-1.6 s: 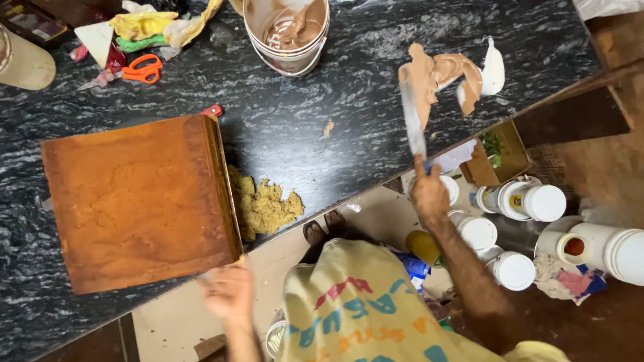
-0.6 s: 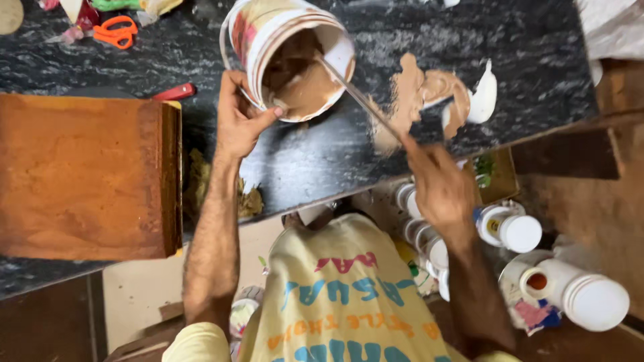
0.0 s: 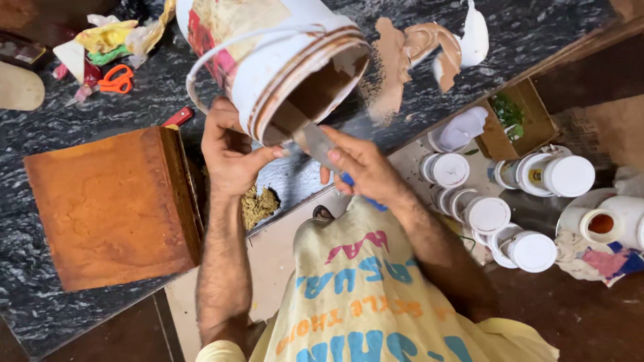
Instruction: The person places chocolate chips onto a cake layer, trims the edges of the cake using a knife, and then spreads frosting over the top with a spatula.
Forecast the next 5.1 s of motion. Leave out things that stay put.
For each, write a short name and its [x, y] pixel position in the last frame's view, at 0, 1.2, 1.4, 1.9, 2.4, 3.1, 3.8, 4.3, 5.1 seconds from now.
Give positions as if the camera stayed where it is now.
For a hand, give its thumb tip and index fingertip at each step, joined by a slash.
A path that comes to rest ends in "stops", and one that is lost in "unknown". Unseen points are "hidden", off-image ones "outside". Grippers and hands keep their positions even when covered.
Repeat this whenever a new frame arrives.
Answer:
blue-handled metal spatula: [322, 151] [339, 117] [320, 147] [420, 116] [355, 74] [400, 116] [293, 120] [270, 124] [296, 114]
white plastic frosting bucket: [277, 62] [277, 74] [280, 68] [206, 57] [287, 75] [191, 89] [245, 85] [242, 94] [244, 95]
left hand: [282, 151]/[249, 128] [279, 156]/[246, 136] [278, 151]/[244, 129] [218, 97]/[187, 92] [280, 127]/[250, 113] [207, 124]/[176, 105] [235, 131]/[207, 117] [232, 133]/[203, 118] [242, 130]/[212, 115]
right hand: [332, 152]/[317, 127] [362, 126]/[341, 105] [337, 156]/[325, 131] [429, 155]/[427, 135] [382, 98]/[358, 71] [413, 160]/[408, 134] [313, 118]/[294, 99] [306, 120]/[282, 99] [328, 119]/[305, 95]

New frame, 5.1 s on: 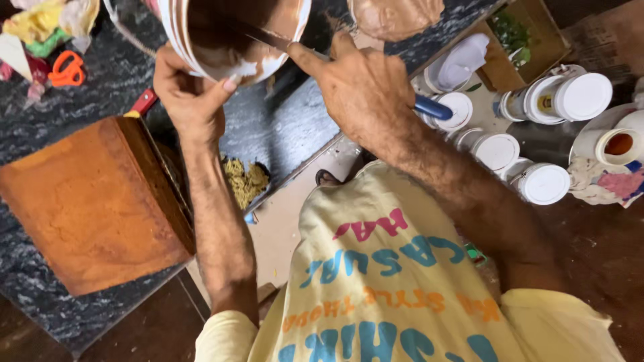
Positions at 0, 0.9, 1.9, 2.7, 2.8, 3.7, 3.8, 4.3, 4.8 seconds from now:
blue-handled metal spatula: [297, 50] [316, 73] [400, 88] outside outside outside outside [372, 52] outside
white plastic frosting bucket: [231, 35] outside outside stops
square brown cake on gold board: [96, 204] [96, 204] [96, 204] [138, 147] [136, 146] [128, 147] [126, 148] [130, 138] [136, 121]
pile of cake trimmings: [243, 182] [243, 182] [252, 158] hidden hidden hidden hidden hidden hidden
left hand: [236, 81]/[199, 67] [221, 68]/[182, 47] [265, 156]/[250, 153] [143, 188]/[149, 182] [145, 183]/[151, 177] [162, 165]/[168, 158] [162, 164]/[168, 157] [154, 167]/[161, 160] [141, 176]/[150, 168]
right hand: [337, 51]/[305, 22] [357, 111]/[342, 82] [429, 89]/[422, 89] [457, 8]/outside outside [419, 45]/[403, 14] [427, 37]/[414, 6] [424, 58]/[409, 44] [417, 48]/[402, 14]

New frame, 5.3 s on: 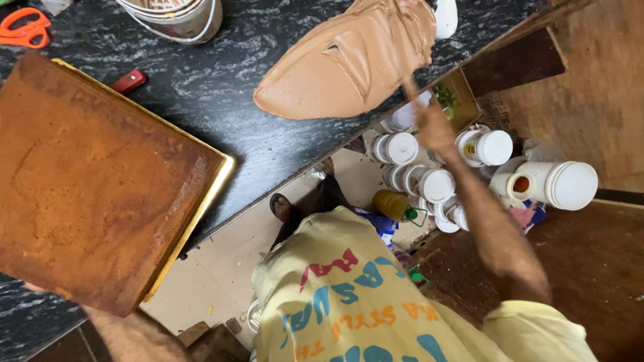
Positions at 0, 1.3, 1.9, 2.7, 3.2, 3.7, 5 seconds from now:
blue-handled metal spatula: [406, 75] [411, 109] [386, 90] [375, 94] [359, 149] [230, 133] [349, 142]
square brown cake on gold board: [96, 181] [114, 183] [131, 166] [138, 203] [120, 224] [76, 229] [106, 203]
left hand: [37, 257]/[51, 237] [56, 306]/[72, 244] [100, 300]/[107, 238] [98, 296]/[104, 249] [88, 319]/[97, 257] [77, 308]/[89, 254] [57, 306]/[86, 247]
right hand: [417, 113]/[412, 97] [415, 130]/[417, 109] [372, 127]/[375, 95] [406, 128]/[394, 113] [380, 175]/[371, 147] [281, 164]/[261, 147] [369, 160]/[358, 147]

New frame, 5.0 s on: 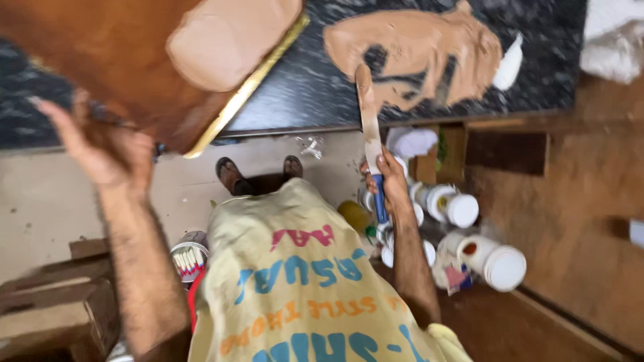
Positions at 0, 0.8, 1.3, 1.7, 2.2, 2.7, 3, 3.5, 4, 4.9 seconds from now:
blue-handled metal spatula: [371, 136] [245, 130] [453, 80] [434, 118] [370, 99] [280, 65] [305, 31] [412, 47] [386, 120] [240, 99]
square brown cake on gold board: [161, 45] [155, 54] [143, 24] [166, 44] [140, 38] [152, 28] [149, 25] [155, 34] [154, 42] [151, 49]
dark round cake turntable: hidden hidden hidden hidden hidden [78, 88] [88, 94] hidden hidden [94, 109]
left hand: [38, 115]/[91, 82] [46, 122]/[83, 85] [38, 161]/[91, 108] [47, 154]/[63, 109] [39, 145]/[76, 113] [54, 134]/[87, 98] [57, 136]/[90, 99] [69, 137]/[102, 106] [56, 141]/[78, 114] [68, 141]/[95, 105]
right hand: [381, 159]/[376, 145] [296, 167]/[276, 144] [448, 119]/[455, 101] [425, 160]/[430, 145] [381, 137]/[376, 117] [324, 111]/[314, 82] [336, 94]/[323, 65] [408, 109]/[410, 75] [394, 140]/[392, 127] [291, 142]/[272, 114]

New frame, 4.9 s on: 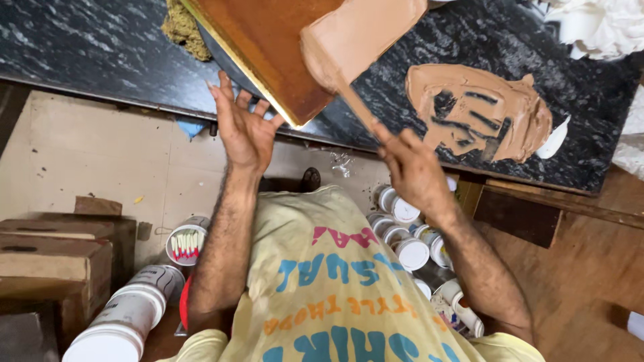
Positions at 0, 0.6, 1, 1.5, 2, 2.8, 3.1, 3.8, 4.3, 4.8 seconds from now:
blue-handled metal spatula: [352, 101] [421, 106] [406, 120] [474, 180] [465, 163] [468, 163] [475, 164] [437, 151] [476, 155] [411, 167]
square brown cake on gold board: [297, 35] [290, 29] [290, 36] [303, 40] [291, 21] [306, 17] [299, 8] [273, 7] [274, 17] [260, 28]
dark round cake turntable: [229, 70] [319, 105] [350, 105] [341, 95] [337, 85] [353, 88] [347, 95] [341, 88] [330, 89] [311, 91]
left hand: [209, 91]/[224, 66] [180, 123]/[218, 81] [219, 129]/[243, 87] [218, 91]/[239, 55] [215, 110]/[229, 64] [210, 63]/[232, 29] [210, 76]/[225, 46] [210, 95]/[247, 82] [255, 101]/[275, 95] [246, 110]/[263, 102]
right hand: [382, 152]/[377, 122] [434, 161]/[439, 136] [416, 154]/[414, 126] [455, 233]/[462, 222] [446, 185]/[463, 174] [453, 191]/[460, 169] [455, 192]/[463, 167] [433, 181]/[449, 167] [442, 179]/[463, 163] [411, 192]/[403, 191]

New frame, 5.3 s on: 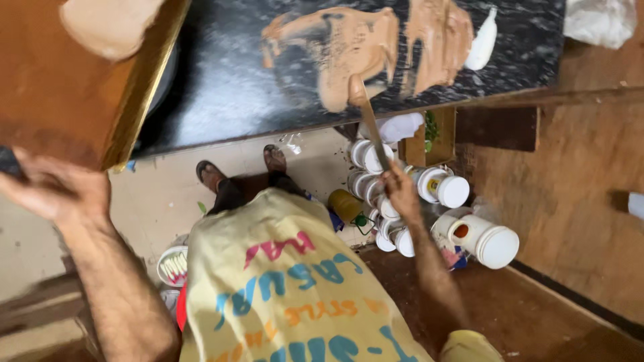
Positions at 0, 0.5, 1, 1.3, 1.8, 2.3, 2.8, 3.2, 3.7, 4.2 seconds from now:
blue-handled metal spatula: [375, 139] [211, 77] [197, 99] [182, 63] [326, 34] [386, 126] [289, 60] [265, 86] [244, 110] [210, 148]
square brown cake on gold board: [70, 70] [74, 48] [59, 45] [68, 53] [76, 69] [105, 61] [98, 50] [116, 50] [128, 54] [129, 62]
dark round cake turntable: [164, 80] [172, 93] hidden hidden hidden hidden hidden hidden hidden hidden
left hand: outside/[22, 108] outside/[3, 91] outside/[4, 89] outside [23, 178]/[85, 129] outside/[34, 76] outside/[22, 80] outside/[39, 78] outside/[41, 85] outside/[36, 80]
right hand: [386, 175]/[384, 155] [266, 134]/[255, 105] [236, 133]/[217, 111] [234, 120]/[218, 92] [336, 95]/[321, 64] [385, 157]/[388, 140] [329, 112]/[323, 85] [298, 118]/[285, 90] [274, 134]/[255, 110] [253, 175]/[238, 152]

